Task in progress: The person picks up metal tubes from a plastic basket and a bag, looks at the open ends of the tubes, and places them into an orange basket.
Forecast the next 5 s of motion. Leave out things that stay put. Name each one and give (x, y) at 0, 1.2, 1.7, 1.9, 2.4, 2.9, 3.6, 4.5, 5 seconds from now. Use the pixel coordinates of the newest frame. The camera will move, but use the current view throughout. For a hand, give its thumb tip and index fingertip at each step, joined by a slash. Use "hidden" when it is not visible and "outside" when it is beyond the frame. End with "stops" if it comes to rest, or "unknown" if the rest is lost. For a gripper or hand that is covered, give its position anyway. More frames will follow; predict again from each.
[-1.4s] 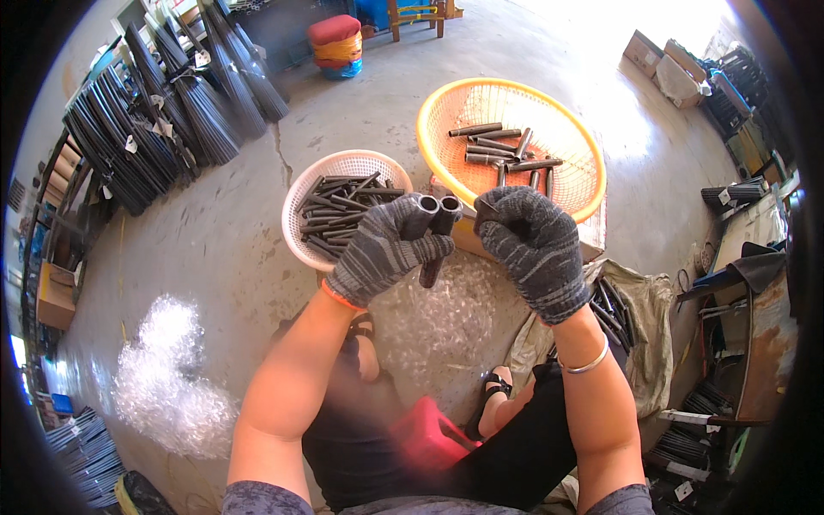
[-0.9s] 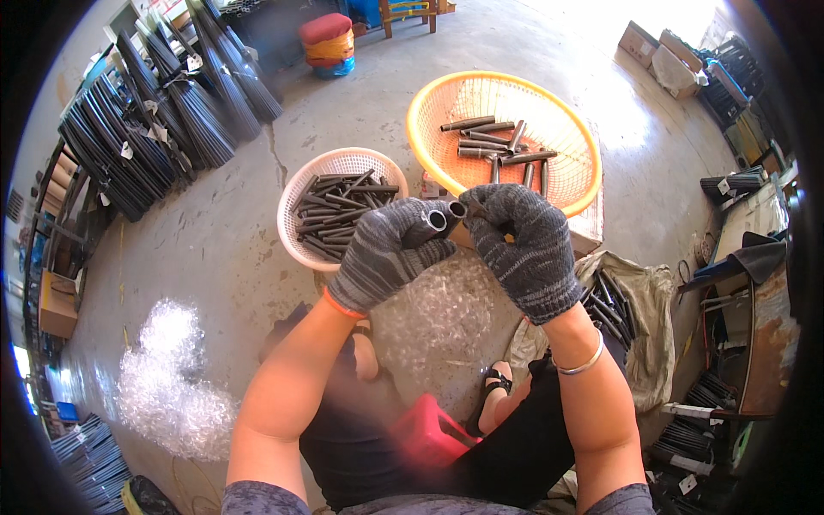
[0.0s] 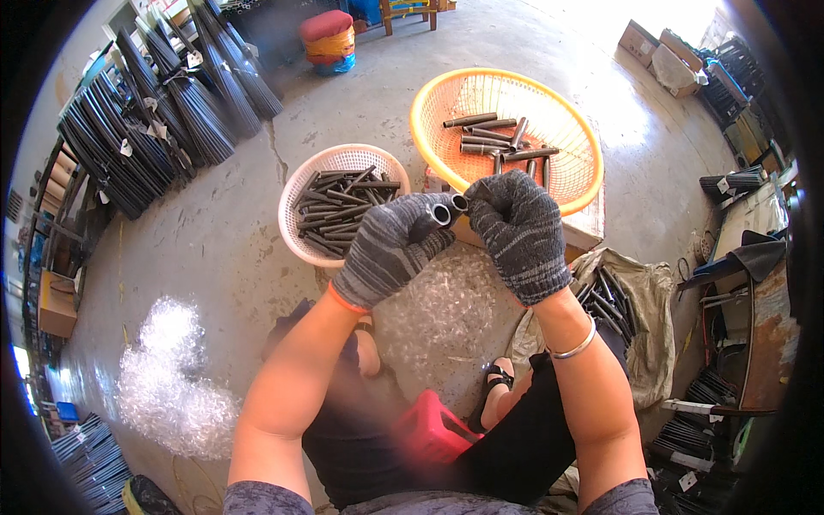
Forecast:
dark metal tube: (429, 221) (409, 249) (428, 231) (429, 238) (430, 248) (431, 258) (441, 239) (416, 256) (428, 235)
dark metal tube: (453, 209) (428, 251) (446, 225) hidden hidden hidden (410, 225) (392, 256) (408, 227)
small flat metal blade: hidden (466, 206) (461, 211) (461, 217) (460, 233) (456, 241) hidden hidden (461, 205)
left hand: (450, 233)/(457, 207) (446, 260)/(457, 226) (448, 255)/(458, 224) (438, 261)/(453, 224) (444, 276)/(454, 212) (439, 283)/(455, 228) (443, 270)/(440, 219) (434, 252)/(444, 228) (442, 243)/(446, 213)
right hand: (480, 201)/(483, 199) (484, 219)/(481, 203) (478, 225)/(475, 207) (470, 235)/(468, 218) (463, 251)/(461, 235) (470, 250)/(475, 244) (478, 225)/(477, 215) (513, 192)/(518, 189) (468, 225)/(472, 217)

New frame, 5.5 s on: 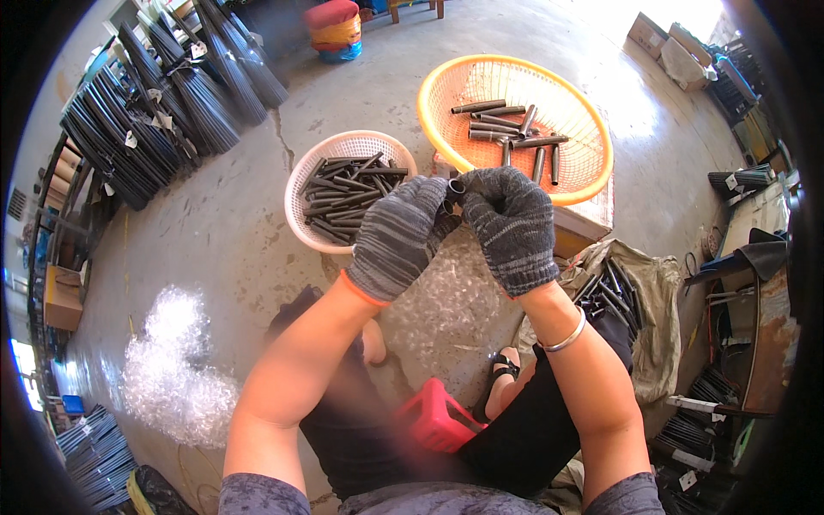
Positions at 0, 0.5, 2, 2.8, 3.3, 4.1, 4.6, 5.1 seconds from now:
dark metal tube: (448, 200) (464, 214) (436, 187) (511, 128) stops
dark metal tube: (427, 217) (439, 221) (420, 184) (471, 319) (471, 319) (488, 312) (507, 170) hidden
small flat metal blade: hidden hidden hidden (520, 152) hidden hidden (597, 179) hidden
left hand: (453, 217)/(455, 187) (456, 236)/(465, 205) (425, 177)/(427, 163) (422, 190)/(428, 177) (422, 198)/(417, 182) (430, 201)/(425, 179) (438, 193)/(435, 175) (440, 202)/(443, 182)
right hand: (470, 200)/(472, 194) (483, 185)/(487, 182) (422, 249)/(422, 239) (523, 161)/(526, 152) (504, 337)/(510, 332) (530, 320)/(533, 316) (605, 189)/(605, 176) (633, 291)/(638, 280)

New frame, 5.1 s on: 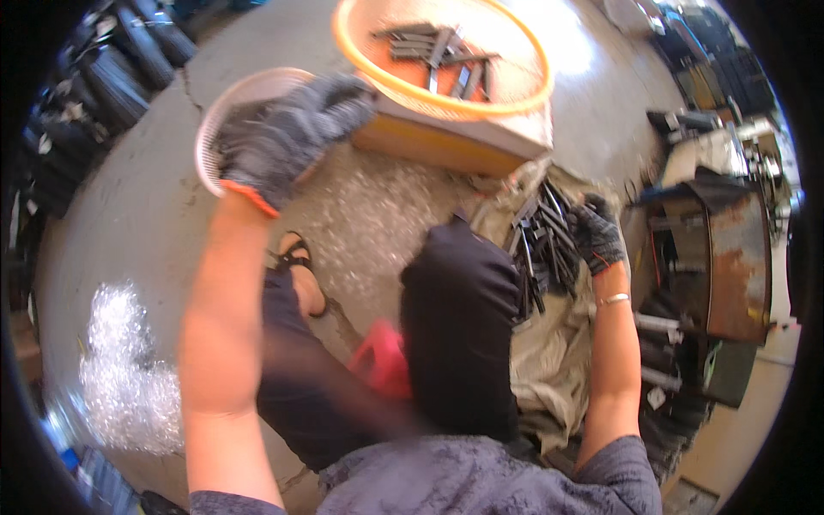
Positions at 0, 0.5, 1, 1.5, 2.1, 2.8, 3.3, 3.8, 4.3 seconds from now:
pair of dark metal tubes: hidden hidden (501, 305) (486, 291) (522, 104) (324, 86) (341, 112) (364, 121) (368, 115)
small flat metal blade: hidden hidden hidden hidden hidden (348, 171) (386, 78) (402, 76) hidden
left hand: (357, 116)/(360, 94) (353, 127)/(354, 109) (365, 142)/(366, 122) (372, 150)/(375, 124) (396, 122)/(402, 69) (337, 84)/(342, 57) (372, 128)/(359, 97) (394, 138)/(385, 106) (384, 128)/(383, 106)
right hand: (579, 207)/(583, 196) (506, 329)/(507, 327) (490, 318)/(493, 316) (486, 315)/(487, 310) (563, 129)/(543, 126) (379, 170)/(368, 160) (416, 95)/(420, 75) (413, 89)/(418, 78) (409, 96)/(408, 85)

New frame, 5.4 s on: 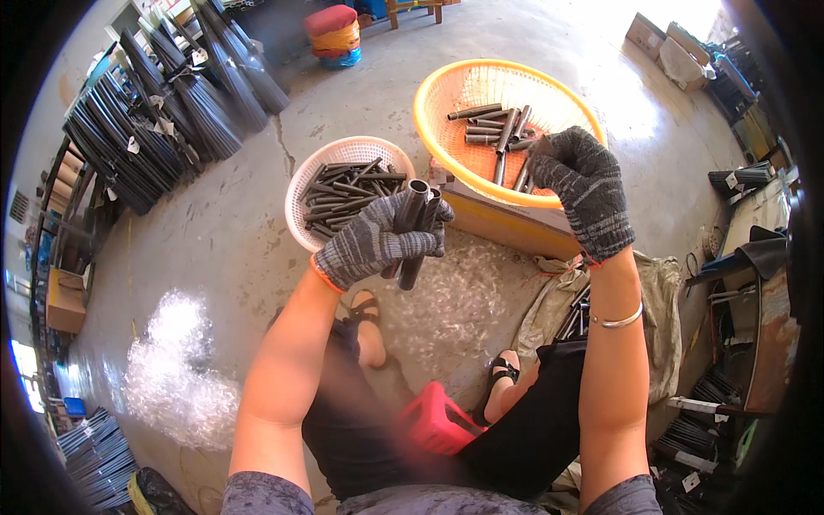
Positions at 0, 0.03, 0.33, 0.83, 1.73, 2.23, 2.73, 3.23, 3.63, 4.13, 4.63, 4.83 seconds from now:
pair of dark metal tubes: (412, 233) (414, 233) (430, 223) (435, 209) (426, 227) (407, 205) (532, 157) (489, 152) (489, 152) hidden hidden hidden
small flat metal blade: hidden hidden (463, 194) (498, 171) (560, 131) (397, 287) (484, 169) (528, 141) (564, 119) hidden hidden hidden
left hand: (434, 242)/(444, 217) (434, 243)/(444, 218) (442, 240)/(454, 211) (445, 231)/(446, 190) (442, 228)/(449, 201) (414, 184)/(423, 167) (418, 186)/(423, 169) (429, 194)/(435, 176) (434, 194)/(437, 174) (411, 189)/(422, 175) (427, 198)/(438, 186) (441, 212)/(446, 197)
right hand: (535, 162)/(540, 161) (532, 164)/(537, 161) (464, 209)/(468, 196) (467, 200)/(471, 192) (554, 141)/(555, 136) (404, 289)/(407, 281) (486, 169)/(492, 161) (541, 152)/(542, 143) (563, 126)/(572, 120) (643, 278)/(640, 274) (539, 423)/(542, 426) (540, 397)/(542, 406)

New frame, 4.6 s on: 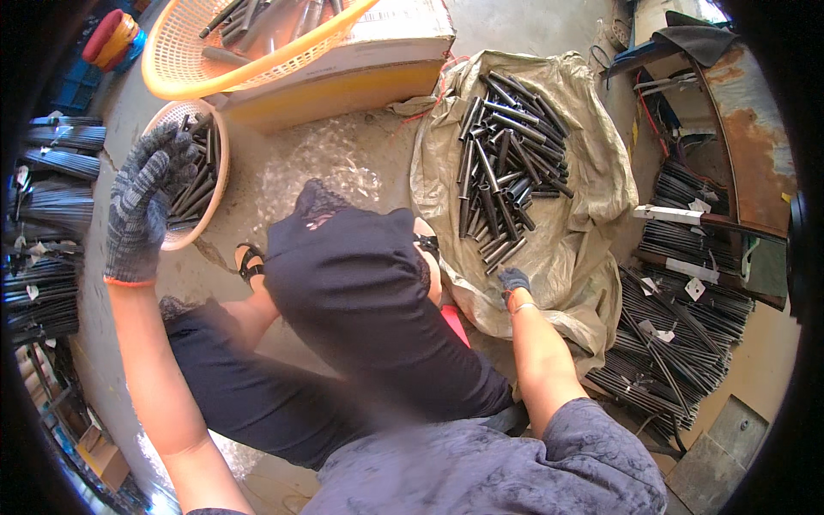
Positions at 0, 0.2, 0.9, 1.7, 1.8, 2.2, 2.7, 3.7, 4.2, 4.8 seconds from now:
pair of dark metal tubes: (502, 251) (499, 246) (486, 242) (164, 46) (124, 119) (152, 160) (172, 143) (143, 188) (153, 190) (171, 207)
small flat metal blade: hidden hidden hidden (177, 168) (154, 216) (214, 216) (190, 194) (136, 137) (160, 63) outside
left hand: (155, 159)/(172, 130) (172, 162)/(185, 134) (178, 167)/(191, 139) (139, 162)/(166, 119) (127, 165)/(154, 121) (132, 178)/(115, 156) (185, 188)/(180, 163) (154, 196)/(147, 152) (162, 202)/(155, 157) (178, 219)/(184, 185)
right hand: (496, 272)/(501, 272) (481, 246)/(489, 252) (488, 238)/(486, 237) (192, 169)/(184, 148) (166, 208)/(161, 202) (223, 215)/(219, 203) (168, 94)/(150, 81) (147, 137)/(137, 128) (160, 136)/(148, 130) outside

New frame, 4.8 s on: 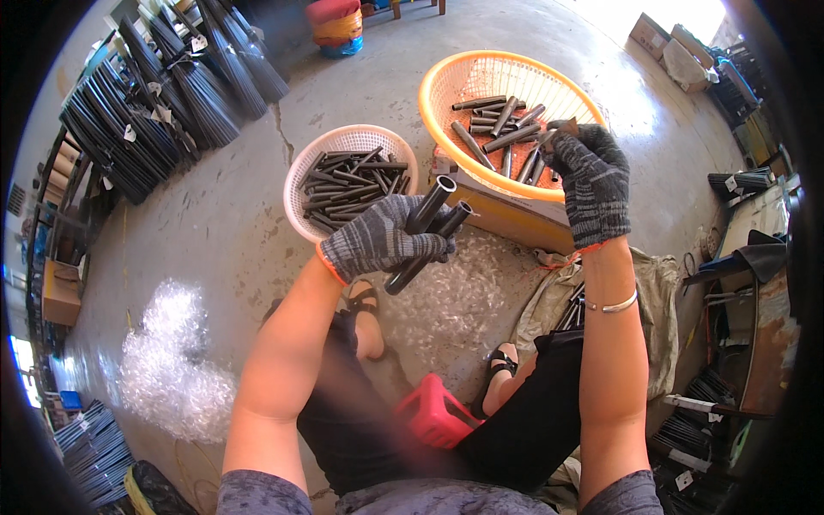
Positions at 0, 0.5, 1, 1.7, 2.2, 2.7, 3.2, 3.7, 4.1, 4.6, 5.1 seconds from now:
pair of dark metal tubes: (426, 230) (434, 207) (439, 188) (437, 185) (442, 229) (425, 228) (417, 200) (407, 225) (415, 238) (555, 152) (513, 124)
small flat metal blade: (560, 129) (466, 180) hidden hidden hidden (542, 134) (412, 267) (419, 287) (434, 297) (534, 166) (540, 144)
left hand: (444, 247)/(451, 227) (442, 235)/(454, 200) (438, 208)/(431, 176) (455, 212)/(432, 168) (461, 242)/(467, 218) (448, 224)/(453, 206) (432, 189)/(445, 172) (366, 145)/(382, 149) (307, 134)/(320, 138) (379, 154)/(383, 142) (402, 171)/(405, 160)
right hand: (558, 140)/(560, 128) (479, 200)/(479, 186) (476, 188)/(476, 177) (482, 166)/(484, 162) (487, 172)/(486, 164) (541, 142)/(545, 133) (424, 276)/(426, 262) (432, 288)/(427, 278) (447, 290)/(443, 286) (541, 166)/(541, 163) (547, 147)/(545, 139)

